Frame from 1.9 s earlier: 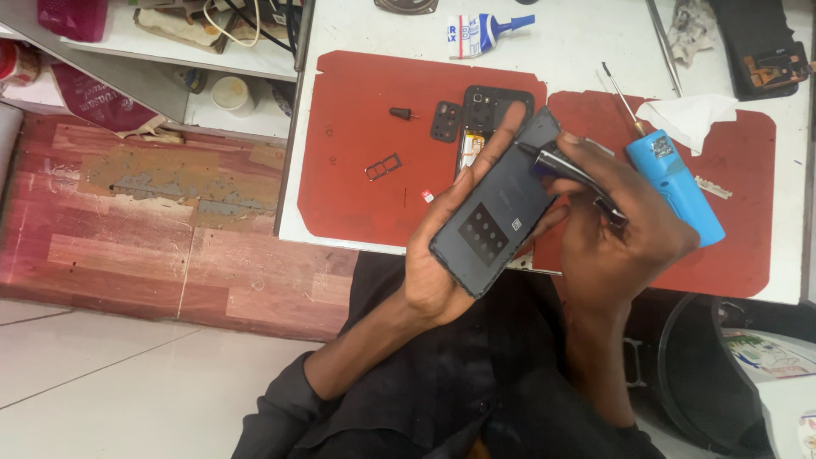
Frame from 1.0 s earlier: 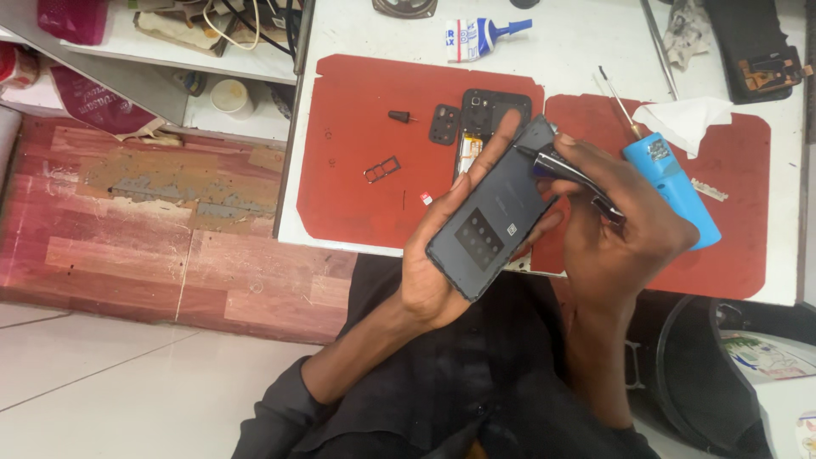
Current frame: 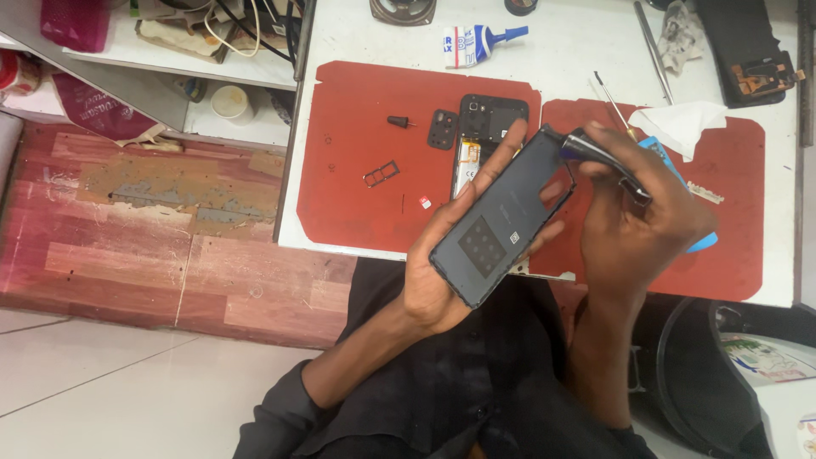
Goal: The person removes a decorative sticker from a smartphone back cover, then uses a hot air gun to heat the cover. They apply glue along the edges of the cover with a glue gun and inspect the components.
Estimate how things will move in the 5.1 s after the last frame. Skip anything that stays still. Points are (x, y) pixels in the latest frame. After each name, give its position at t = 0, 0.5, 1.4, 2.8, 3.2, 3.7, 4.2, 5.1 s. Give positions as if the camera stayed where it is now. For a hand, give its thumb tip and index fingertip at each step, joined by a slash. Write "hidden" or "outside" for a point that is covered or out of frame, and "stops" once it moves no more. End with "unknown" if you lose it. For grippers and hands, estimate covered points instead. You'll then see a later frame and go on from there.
grey phone back cover: (501, 215) (504, 218) (502, 224) (314, 152) (345, 149) (349, 150) (353, 150) (358, 152)
black and red glue tube: (604, 161) (613, 159) (652, 158) (380, 224) (399, 224) (401, 228) stops
black glue cap with pin: (398, 121) (398, 121) (398, 121) (448, 117) (483, 156) (481, 168) (481, 171) (474, 172)
left hand: (465, 183)/(515, 132) (471, 185)/(518, 134) (472, 221)/(509, 135) (393, 226)/(383, 199) (419, 225)/(407, 193) (419, 233)/(411, 205) (421, 236)/(414, 212) (420, 240)/(413, 211)
right hand: (601, 147)/(602, 130) (605, 148)/(614, 123) (652, 161)/(654, 132) (445, 134)/(446, 99) (483, 168)/(484, 134) (481, 174)/(483, 146) (483, 177)/(484, 148) (479, 180)/(477, 150)

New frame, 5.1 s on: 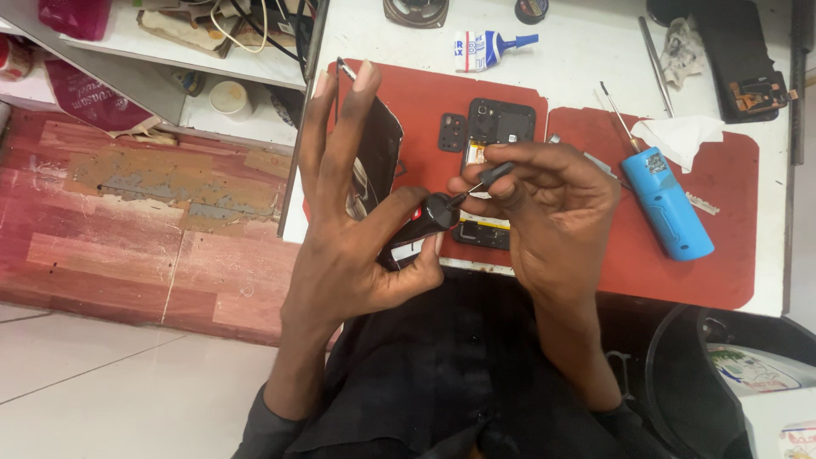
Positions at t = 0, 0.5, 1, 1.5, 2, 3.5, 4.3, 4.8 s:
grey phone back cover: (376, 148) (374, 150) (372, 154) (227, 143) (323, 154) (333, 200) stops
black and red glue tube: (418, 227) (416, 227) (412, 225) (446, 118) (489, 88) stops
black glue cap with pin: (496, 171) (487, 176) (464, 187) (527, 113) (545, 79) stops
black camera lens cover: (453, 133) (453, 133) (453, 133) (453, 133) (453, 133) (509, 127) (484, 126) (481, 125)
left hand: (434, 237)/(428, 208) (429, 236)/(423, 210) (432, 232)/(420, 205) (322, 161)/(327, 144) (391, 181)/(391, 154) (272, 165)/(337, 132) (269, 158)/(342, 132) (273, 158)/(343, 132)
right hand: (498, 179)/(495, 150) (485, 182)/(484, 159) (447, 204)/(453, 180) (492, 117)/(496, 84) (534, 111)/(561, 59) (506, 150)/(514, 96) (488, 146)/(490, 110) (484, 146)/(487, 109)

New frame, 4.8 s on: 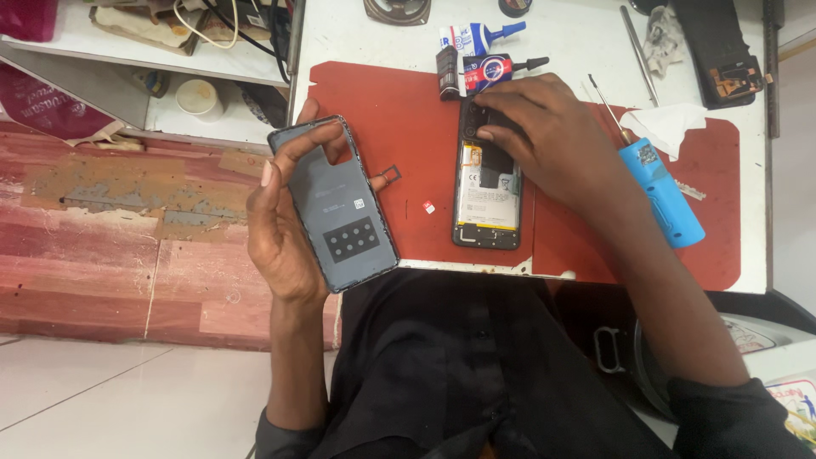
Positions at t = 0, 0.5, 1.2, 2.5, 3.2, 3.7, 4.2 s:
grey phone back cover: (334, 204) (336, 204) (340, 207) (447, 184) (606, 141) (647, 155) (648, 171)
left hand: (263, 167)/(336, 132) (266, 168)/(336, 134) (271, 168)/(340, 136) (425, 160)/(345, 74) (515, 111)/(506, 89) (502, 131)/(481, 95) (494, 117)/(476, 86)
right hand: (481, 138)/(482, 98) (482, 144)/(483, 100) (477, 138)/(477, 115) (576, 181)/(507, 173) (652, 176)/(588, 135) (680, 195)/(627, 138) (669, 224)/(617, 157)

